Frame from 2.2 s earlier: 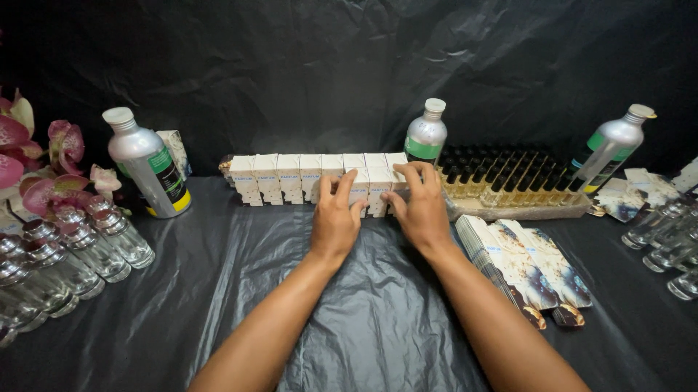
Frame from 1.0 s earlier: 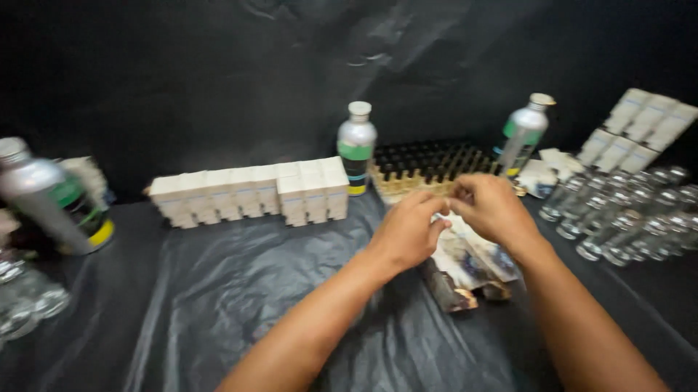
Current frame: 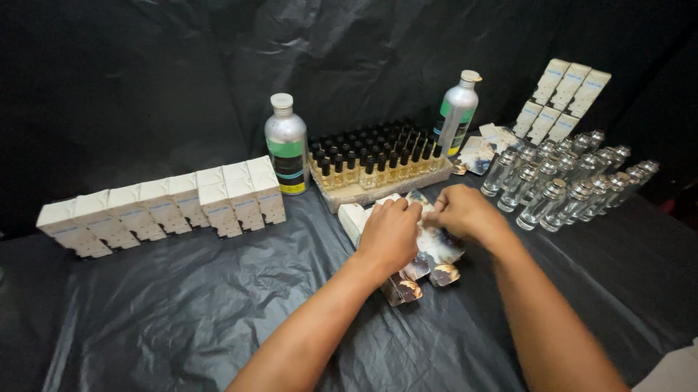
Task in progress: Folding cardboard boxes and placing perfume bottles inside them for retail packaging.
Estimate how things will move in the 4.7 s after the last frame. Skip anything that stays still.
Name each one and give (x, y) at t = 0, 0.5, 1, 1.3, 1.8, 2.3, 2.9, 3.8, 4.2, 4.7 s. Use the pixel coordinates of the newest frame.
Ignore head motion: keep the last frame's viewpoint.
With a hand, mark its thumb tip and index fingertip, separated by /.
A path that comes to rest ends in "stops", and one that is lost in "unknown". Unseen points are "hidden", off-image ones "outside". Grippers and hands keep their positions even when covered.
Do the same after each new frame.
printed cardboard perfume box: (423, 231) (388, 187) (175, 233) (94, 241) (112, 253) (119, 243) (96, 225) (82, 213) (68, 206) (79, 225)
left hand: (416, 231)/(413, 222) (412, 187)/(371, 167) (212, 255)/(188, 185) (170, 267)/(141, 184) (172, 287)/(158, 194) (147, 228)/(137, 210) (106, 219)/(91, 225) (108, 214)/(97, 220) (79, 204)/(73, 202) (85, 205)/(85, 200)
right hand: (427, 222)/(435, 219) (393, 185)/(389, 136) (177, 239)/(187, 181) (138, 242)/(127, 186) (163, 255)/(155, 198) (146, 223)/(178, 146) (156, 217)/(180, 201) (147, 201)/(182, 200) (147, 199)/(170, 190) (169, 191)/(183, 187)

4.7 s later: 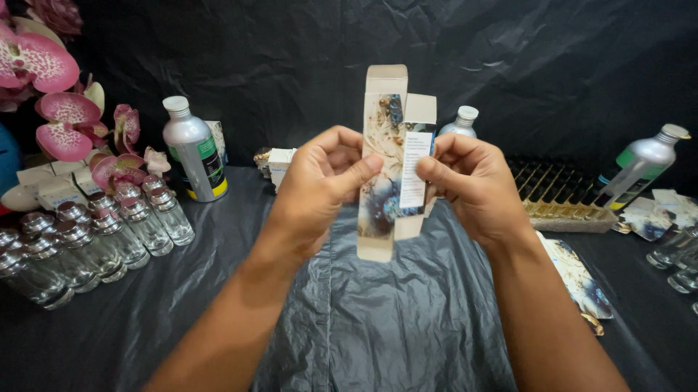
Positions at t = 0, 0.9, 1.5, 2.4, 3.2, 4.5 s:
printed cardboard perfume box: (394, 166) (384, 165) (386, 184) (400, 221) (402, 227) (408, 229)
left hand: (387, 153)/(379, 150) (370, 164)/(359, 160) (401, 205)/(384, 175) (410, 240)/(406, 201) (416, 245)/(409, 202) (415, 249)/(412, 207)
right hand: (418, 161)/(422, 161) (405, 182)/(409, 128) (398, 211)/(396, 169) (419, 156)/(410, 156) (413, 177)/(396, 168) (408, 180)/(398, 171)

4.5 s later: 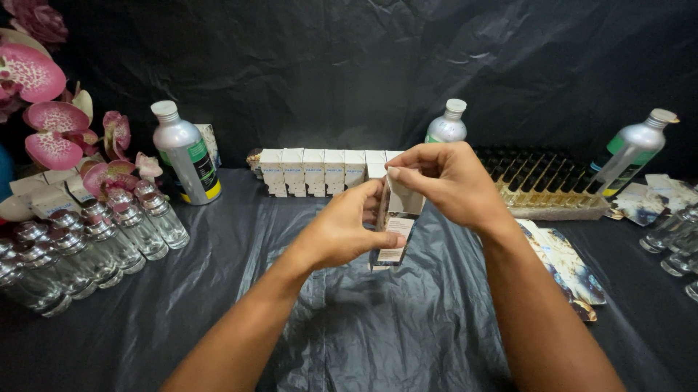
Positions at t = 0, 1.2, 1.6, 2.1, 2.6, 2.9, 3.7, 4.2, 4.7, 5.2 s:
printed cardboard perfume box: (396, 222) (393, 223) (388, 215) (379, 190) (388, 207) (397, 222) (400, 223) stops
left hand: (403, 242)/(400, 200) (404, 242)/(398, 201) (396, 232)/(388, 195) (384, 203)/(358, 154) (391, 204)/(362, 136) (397, 253)/(394, 190) (413, 241)/(405, 198) (415, 237)/(400, 203) stops
right hand: (394, 174)/(384, 165) (403, 189)/(384, 164) (407, 164)/(398, 143) (402, 177)/(403, 147) (394, 222)/(396, 168) (394, 242)/(385, 173) (399, 168)/(394, 160) (408, 169)/(395, 159) (408, 170)/(395, 161) (402, 175)/(394, 166)

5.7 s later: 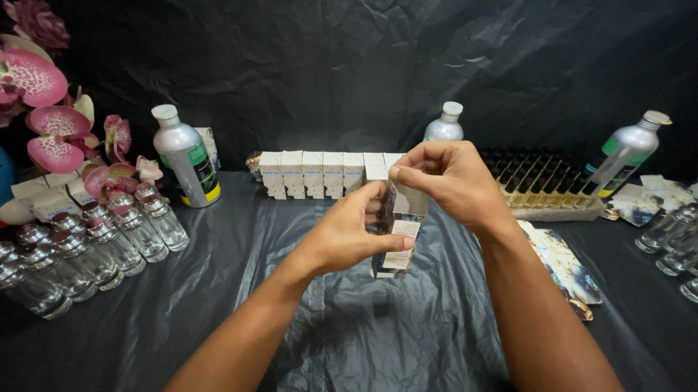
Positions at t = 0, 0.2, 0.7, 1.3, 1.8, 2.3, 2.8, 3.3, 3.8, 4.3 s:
printed cardboard perfume box: (399, 228) (399, 228) (400, 228) (400, 223) (389, 200) (385, 198) (387, 207) (385, 208) (378, 199) (401, 207)
left hand: (414, 242)/(399, 210) (414, 240)/(398, 209) (415, 242)/(402, 208) (410, 241)/(396, 200) (396, 222)/(373, 158) (393, 212)/(379, 152) (398, 216)/(387, 172) (395, 212)/(374, 166) (388, 196)/(361, 162) (384, 227)/(386, 179)
right hand: (392, 174)/(391, 167) (405, 174)/(394, 167) (395, 177)/(392, 169) (407, 181)/(397, 158) (420, 142)/(424, 128) (406, 164)/(393, 160) (402, 153)/(397, 141) (393, 169)/(389, 163) (389, 211)/(387, 151) (402, 212)/(408, 137)

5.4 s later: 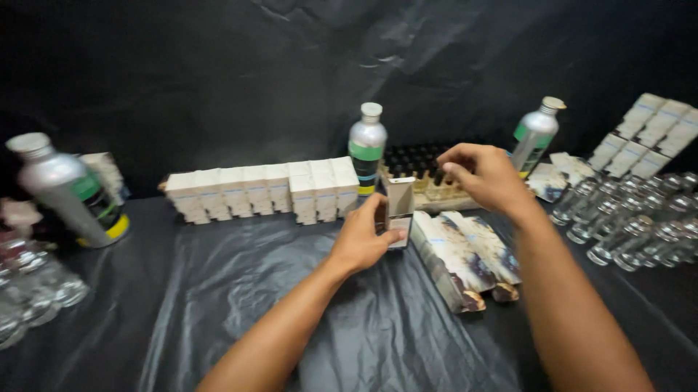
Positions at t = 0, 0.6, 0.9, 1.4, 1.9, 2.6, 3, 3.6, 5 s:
printed cardboard perfume box: (398, 218) (408, 219) (398, 219) (319, 239) (296, 255) (297, 260) (299, 261) (297, 256) (290, 255)
small glass perfume bottle with black cap: (434, 189) (438, 188) (440, 167) (340, 179) (287, 231) hidden hidden hidden hidden
left hand: (404, 233)/(392, 208) (419, 233)/(402, 211) (408, 231)/(391, 209) (325, 256)/(313, 228) (304, 270)/(288, 237) (308, 274)/(295, 238) (307, 274)/(296, 239) (302, 266)/(271, 225) (289, 258)/(291, 239)
right hand: (445, 169)/(438, 163) (442, 179)/(440, 173) (446, 159)/(444, 150) (359, 160)/(354, 141) (295, 225)/(285, 212) (296, 247)/(294, 244) (297, 250)/(292, 250) (312, 257)/(318, 223) (301, 212)/(295, 205)

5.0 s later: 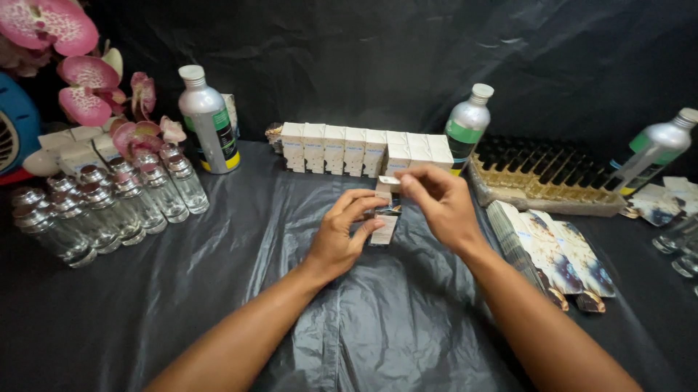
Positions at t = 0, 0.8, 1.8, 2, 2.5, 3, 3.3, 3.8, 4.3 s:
printed cardboard perfume box: (384, 216) (382, 220) (379, 220) (381, 218) (363, 182) (374, 168) stops
left hand: (383, 218)/(388, 201) (382, 219)/(374, 201) (395, 243)/(382, 191) (387, 237)/(386, 193) (365, 190)/(363, 159) (373, 177)/(378, 151) (370, 179)/(379, 152) (380, 178)/(379, 149) (382, 179)/(378, 149)
right hand: (404, 178)/(398, 170) (390, 207)/(392, 205) (389, 219)/(391, 206) (391, 214)/(397, 205) (430, 174)/(430, 156) (434, 175)/(431, 150) (435, 176)/(430, 149) (430, 175)/(432, 146) (425, 173)/(432, 147)

